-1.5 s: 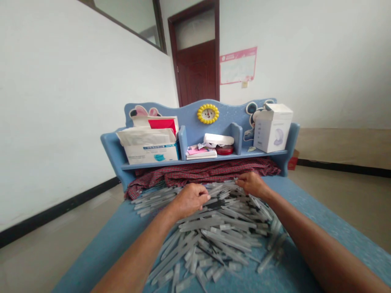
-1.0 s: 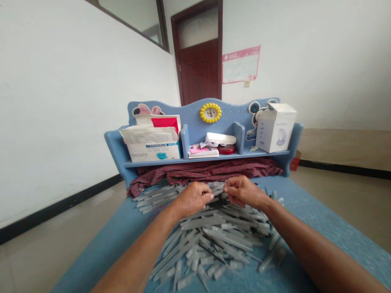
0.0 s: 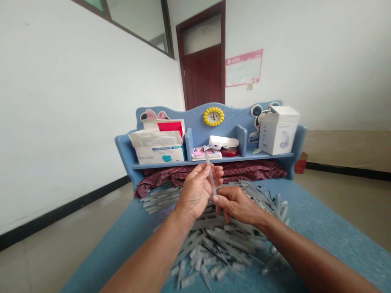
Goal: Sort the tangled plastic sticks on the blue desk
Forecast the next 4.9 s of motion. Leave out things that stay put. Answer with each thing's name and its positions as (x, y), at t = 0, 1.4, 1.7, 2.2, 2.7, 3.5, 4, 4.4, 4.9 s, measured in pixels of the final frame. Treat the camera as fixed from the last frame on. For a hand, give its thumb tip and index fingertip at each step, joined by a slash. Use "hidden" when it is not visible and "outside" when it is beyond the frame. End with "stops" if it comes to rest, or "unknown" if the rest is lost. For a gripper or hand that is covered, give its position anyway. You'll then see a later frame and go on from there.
left hand: (211, 167)/(212, 166) (177, 204)/(175, 201) (172, 205)/(173, 203) (172, 204)/(172, 206) (210, 202)/(211, 205) (214, 201)/(212, 206) (214, 201)/(213, 208) stops
right hand: (214, 198)/(219, 211) (242, 184)/(247, 192) (240, 185)/(245, 194) (236, 185)/(241, 194) (227, 186)/(235, 201) (227, 190)/(229, 196) (227, 193)/(231, 199) (233, 191)/(234, 189) (243, 185)/(244, 188)

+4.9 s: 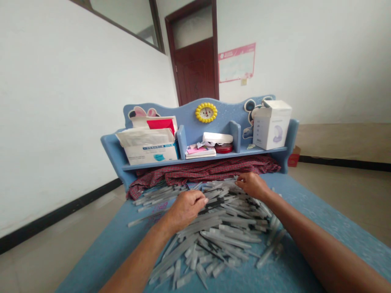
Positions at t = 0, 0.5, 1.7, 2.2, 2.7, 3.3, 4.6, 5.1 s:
translucent gray plastic stick: (210, 196) (214, 197) (208, 175) (208, 175) hidden hidden hidden hidden
left hand: (207, 200)/(206, 209) (208, 200)/(206, 209) (207, 156)/(210, 161) (211, 177)/(209, 184) (182, 201)/(182, 202) (166, 206)/(166, 208) (209, 195)/(209, 199) (209, 195)/(209, 198)
right hand: (237, 181)/(238, 184) (223, 190)/(228, 195) (211, 187)/(217, 201) (230, 179)/(235, 185) (234, 180)/(238, 185) (227, 184)/(232, 192) (222, 183)/(226, 196) (221, 185)/(224, 193)

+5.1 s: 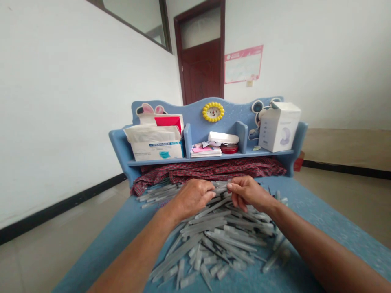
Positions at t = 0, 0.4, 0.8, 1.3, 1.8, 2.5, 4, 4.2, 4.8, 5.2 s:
translucent gray plastic stick: (220, 188) (221, 189) (220, 191) (221, 191) (219, 192) (193, 193) (211, 173) (213, 169) (199, 150) hidden
left hand: (215, 194)/(215, 198) (215, 194)/(214, 201) (215, 195)/(210, 206) (215, 195)/(211, 210) (214, 195)/(210, 207) (186, 198)/(184, 200) (212, 168)/(212, 165) (214, 162)/(216, 163) (194, 143)/(198, 148) (213, 200)/(211, 203)
right hand: (228, 184)/(230, 193) (227, 187)/(230, 193) (227, 192)/(229, 189) (229, 185)/(232, 190) (229, 188)/(232, 183) (236, 188)/(233, 186) (217, 198)/(223, 213) (216, 190)/(222, 212) (221, 202)/(237, 220) (241, 184)/(246, 189)

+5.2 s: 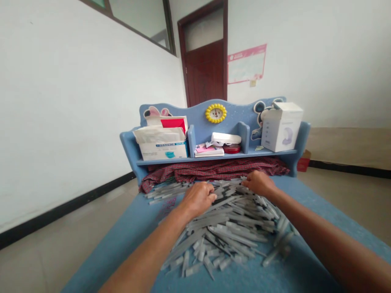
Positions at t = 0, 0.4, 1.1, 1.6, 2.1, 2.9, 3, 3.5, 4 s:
left hand: (215, 197)/(214, 200) (182, 187)/(184, 189) (175, 200)/(174, 196) (191, 197)/(193, 199) (214, 200)/(212, 203) (213, 197)/(211, 202) (213, 197)/(211, 203) (214, 198)/(211, 204) (215, 198)/(212, 206)
right hand: (243, 182)/(248, 187) (241, 180)/(246, 187) (239, 183)/(247, 192) (228, 186)/(238, 199) (225, 189)/(234, 200) (226, 187)/(229, 196) (226, 189)/(228, 194) (225, 193)/(225, 191) (229, 193)/(230, 191)

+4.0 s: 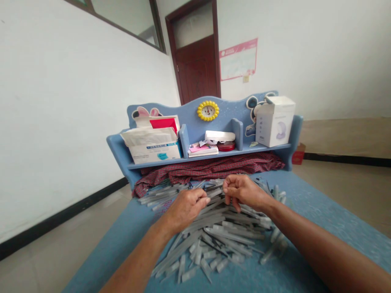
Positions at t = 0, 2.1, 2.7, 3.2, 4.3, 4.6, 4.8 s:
translucent gray plastic stick: (214, 194) (184, 146) hidden hidden hidden hidden hidden
left hand: (210, 199)/(207, 208) (190, 137)/(192, 143) (198, 188)/(196, 191) (176, 201)/(176, 195) (209, 205)/(211, 204) stops
right hand: (223, 193)/(225, 191) (219, 193)/(230, 208) (237, 185)/(245, 187) (239, 183)/(244, 188) (225, 189)/(234, 200) (227, 190)/(236, 202) (226, 193)/(231, 195)

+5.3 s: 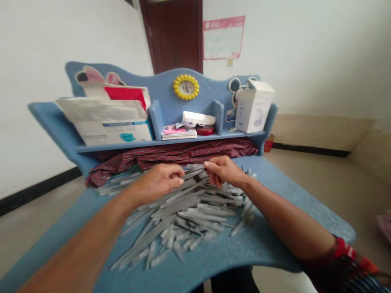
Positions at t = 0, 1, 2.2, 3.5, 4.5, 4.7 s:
translucent gray plastic stick: (192, 173) (192, 177) (187, 178) (174, 160) (173, 159) hidden
left hand: (185, 183)/(184, 185) (187, 186)/(186, 190) (182, 185)/(176, 194) (181, 161)/(178, 158) (176, 163)/(172, 167) (185, 187)/(182, 190)
right hand: (203, 166)/(208, 174) (204, 175)/(207, 175) (205, 172)/(204, 172) (199, 172)/(201, 179) (209, 167)/(216, 177) (213, 168)/(218, 172)

